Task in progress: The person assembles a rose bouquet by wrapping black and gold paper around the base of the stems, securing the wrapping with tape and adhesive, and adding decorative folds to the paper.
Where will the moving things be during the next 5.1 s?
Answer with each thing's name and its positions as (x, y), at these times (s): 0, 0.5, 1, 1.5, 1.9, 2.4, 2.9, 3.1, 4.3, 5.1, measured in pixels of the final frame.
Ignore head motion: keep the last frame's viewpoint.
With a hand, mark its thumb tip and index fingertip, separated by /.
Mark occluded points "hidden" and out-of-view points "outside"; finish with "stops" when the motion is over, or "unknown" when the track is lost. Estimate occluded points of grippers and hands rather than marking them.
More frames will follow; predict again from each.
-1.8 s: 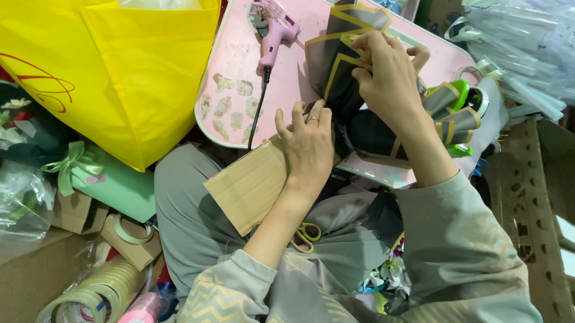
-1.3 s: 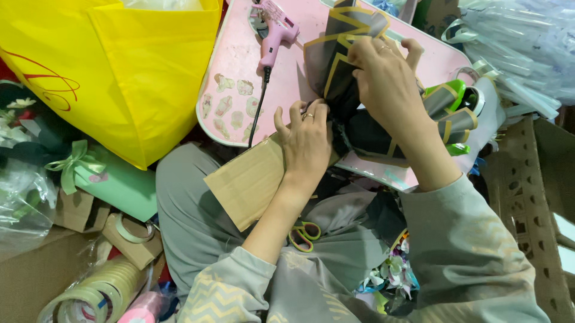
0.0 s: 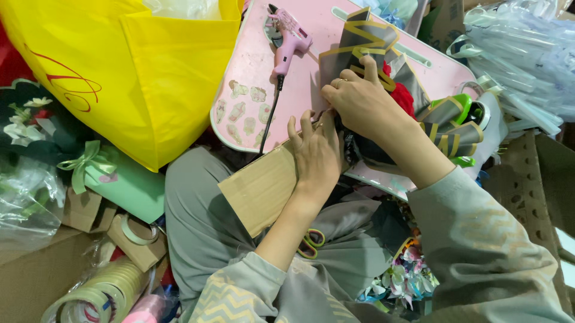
left hand: (333, 132)/(331, 111) (331, 140)/(338, 118) (329, 137)/(336, 122) (329, 137)/(335, 123) (337, 135)/(335, 125) (340, 134)/(339, 122) (336, 134)/(343, 129) stops
right hand: (346, 99)/(341, 106) (341, 92)/(330, 94) (334, 90)/(319, 89) (322, 95)/(315, 94) (322, 98)/(317, 104) (313, 86)/(315, 75) (370, 90)/(376, 82) (352, 94)/(359, 80) (374, 88)/(381, 83) (365, 72)/(369, 63)

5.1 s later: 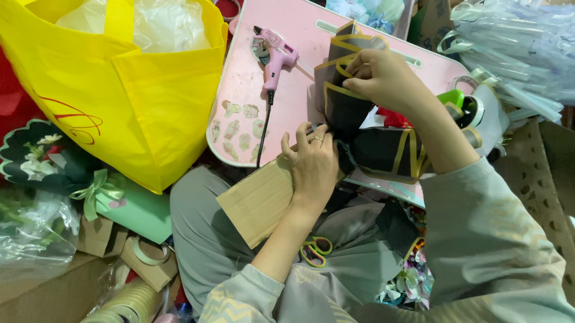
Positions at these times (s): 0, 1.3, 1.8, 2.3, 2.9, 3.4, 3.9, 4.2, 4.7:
rose bouquet in black and gold paper with cardboard base: (352, 133) (356, 139) (354, 150) (330, 133) (342, 140) (336, 132) (334, 132) (330, 131) (327, 130)
strip of clear tape: hidden hidden hidden hidden (458, 138) (465, 140) (311, 140) stops
left hand: (329, 142)/(331, 140) (339, 162)/(330, 139) (320, 218)/(311, 151) (342, 204)/(296, 177) (318, 164)/(297, 155) (303, 142)/(295, 146) (297, 135)/(296, 134) (295, 131)/(294, 131) (299, 128)/(293, 132)
right hand: (344, 82)/(348, 72) (468, 161)/(481, 148) (473, 134)/(481, 127) (466, 139)/(475, 128) (469, 139)/(480, 129) (474, 137)/(485, 133) (319, 173)/(321, 153) (315, 165)/(318, 148) (315, 165)/(316, 150)

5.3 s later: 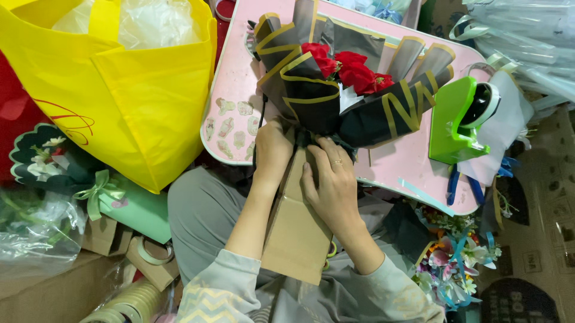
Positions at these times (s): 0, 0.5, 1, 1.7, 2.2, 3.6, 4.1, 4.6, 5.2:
strip of clear tape: hidden hidden hidden hidden hidden (480, 135) (494, 153) (485, 226) (492, 239)
left hand: (292, 125)/(288, 130) (314, 165)/(313, 144) (325, 171)/(320, 143) (319, 163)/(327, 147) (341, 183)/(345, 159) (355, 186)/(366, 175) (399, 197)/(410, 191) (493, 168)/(474, 177) (485, 159)/(482, 167)
right hand: (308, 163)/(310, 148) (346, 128)/(332, 113) (321, 88)/(311, 77) (502, 133)/(507, 122) (386, 121)/(397, 100) (494, 135)/(505, 131) (515, 164)/(529, 159) (507, 272)/(506, 265) (519, 319)/(515, 311)

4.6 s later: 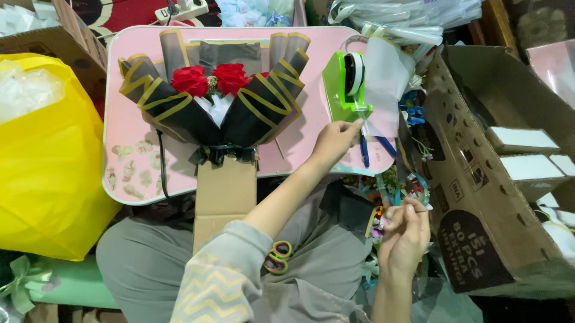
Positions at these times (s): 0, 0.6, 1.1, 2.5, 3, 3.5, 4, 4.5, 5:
strip of clear tape: (379, 175) (394, 184) (388, 185) (218, 161) (212, 158) (219, 153) (213, 150) (214, 148) (217, 147)
left hand: (362, 122)/(361, 135) (368, 116)/(372, 124) (364, 122)/(368, 140) (133, 165)/(145, 156) (186, 176)/(158, 146) (195, 161)/(190, 158) (184, 150)/(182, 151) (186, 149)/(185, 153) (188, 151)/(186, 155)
right hand: (409, 209)/(407, 202) (433, 246)/(427, 241) (415, 245)/(410, 240) (280, 157)/(274, 150) (257, 156)/(264, 150) (251, 151)/(268, 154) (241, 150)/(261, 158) (244, 149)/(262, 158) (246, 148)/(261, 158)

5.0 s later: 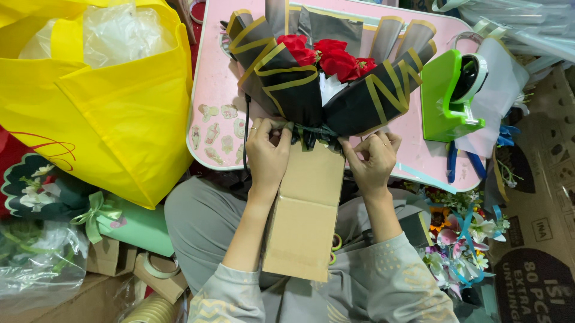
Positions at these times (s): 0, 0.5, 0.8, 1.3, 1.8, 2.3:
right hand: (343, 138)/(357, 152) (346, 142)/(359, 151) (350, 140)/(359, 148) (345, 137)/(350, 146) (356, 139)/(357, 141) (353, 137)/(352, 137)

